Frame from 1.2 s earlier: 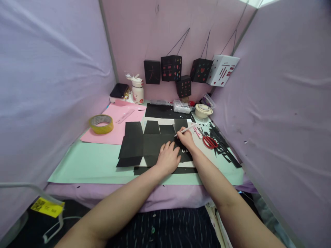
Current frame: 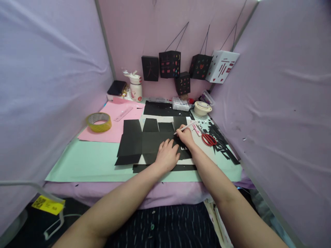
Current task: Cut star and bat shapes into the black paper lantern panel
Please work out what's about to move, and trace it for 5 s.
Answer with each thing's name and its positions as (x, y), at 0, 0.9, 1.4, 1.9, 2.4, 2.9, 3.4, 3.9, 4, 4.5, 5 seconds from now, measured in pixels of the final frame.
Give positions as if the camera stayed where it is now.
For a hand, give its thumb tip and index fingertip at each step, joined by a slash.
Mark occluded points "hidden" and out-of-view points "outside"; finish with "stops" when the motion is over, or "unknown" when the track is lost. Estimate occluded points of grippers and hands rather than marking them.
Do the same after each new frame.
right hand: (178, 131)/(179, 133) (177, 131)/(179, 133) (178, 124)/(177, 124) (176, 129)/(176, 132) stops

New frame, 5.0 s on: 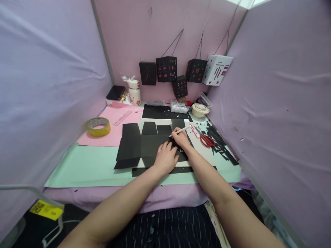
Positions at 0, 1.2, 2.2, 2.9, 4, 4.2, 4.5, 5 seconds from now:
white pen-style craft knife: (179, 131) (186, 130) (176, 131) stops

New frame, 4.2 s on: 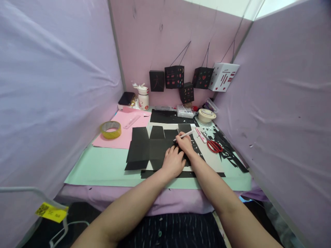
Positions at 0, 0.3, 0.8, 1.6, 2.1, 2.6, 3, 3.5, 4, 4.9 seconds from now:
white pen-style craft knife: (184, 136) (184, 135) (182, 136) (183, 136) (184, 135) (191, 134) (192, 134) (192, 134) (183, 134) (180, 135)
left hand: (185, 159)/(184, 155) (185, 159)/(184, 155) (185, 159)/(184, 156) (185, 159)/(184, 156) (184, 159)/(184, 155) (184, 159)/(184, 154) (184, 159)/(183, 152) (179, 156)/(177, 151) stops
right hand: (178, 137)/(178, 140) (178, 137)/(178, 140) (177, 138)/(176, 141) (177, 137)/(178, 140) (177, 137)/(178, 140) (184, 133)/(183, 135) (186, 129)/(185, 130) (185, 131)/(184, 130) (176, 134)/(175, 135) (173, 137)/(172, 140)

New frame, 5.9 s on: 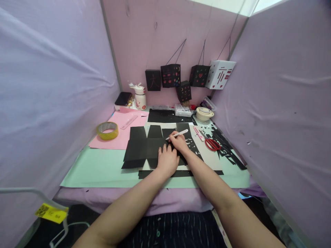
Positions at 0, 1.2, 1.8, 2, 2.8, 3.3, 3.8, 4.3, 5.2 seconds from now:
white pen-style craft knife: (178, 134) (179, 134) (177, 135) (177, 135) (184, 133) (190, 129) (182, 134) (178, 136) (179, 135)
left hand: (178, 156)/(175, 149) (178, 156)/(175, 150) (178, 155)/(175, 149) (178, 155)/(175, 149) (178, 156)/(175, 149) (183, 161)/(176, 152) stops
right hand: (171, 137)/(170, 139) (173, 136)/(173, 139) (171, 137)/(170, 140) (171, 138)/(170, 140) (178, 132)/(176, 135) (184, 127)/(184, 127) (176, 136)/(176, 137) stops

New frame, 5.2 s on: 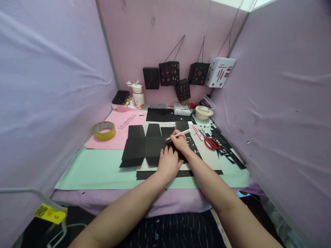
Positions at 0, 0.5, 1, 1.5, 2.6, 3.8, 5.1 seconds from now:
white pen-style craft knife: (178, 134) (178, 134) (177, 135) (178, 134) (179, 134) (178, 135) (184, 132)
right hand: (172, 136)/(173, 138) (172, 137)/(172, 139) (171, 138)/(172, 140) (172, 137)/(173, 139) (172, 137)/(174, 139) (172, 137)/(173, 140) (179, 132)/(179, 133)

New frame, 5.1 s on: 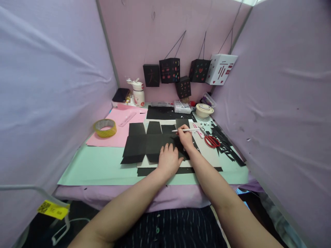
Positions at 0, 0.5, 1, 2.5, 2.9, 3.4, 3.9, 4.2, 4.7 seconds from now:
white pen-style craft knife: (185, 130) (182, 131) (179, 134) (179, 133) (186, 131) (188, 129) (190, 132) (186, 133) (184, 130)
right hand: (180, 130)/(179, 131) (176, 132)/(175, 134) (172, 137)/(172, 138) (173, 136)/(172, 138) (179, 129)/(178, 130) (180, 128)/(179, 130) (183, 130)/(181, 131) (180, 133)/(178, 134) (177, 133)/(177, 134)

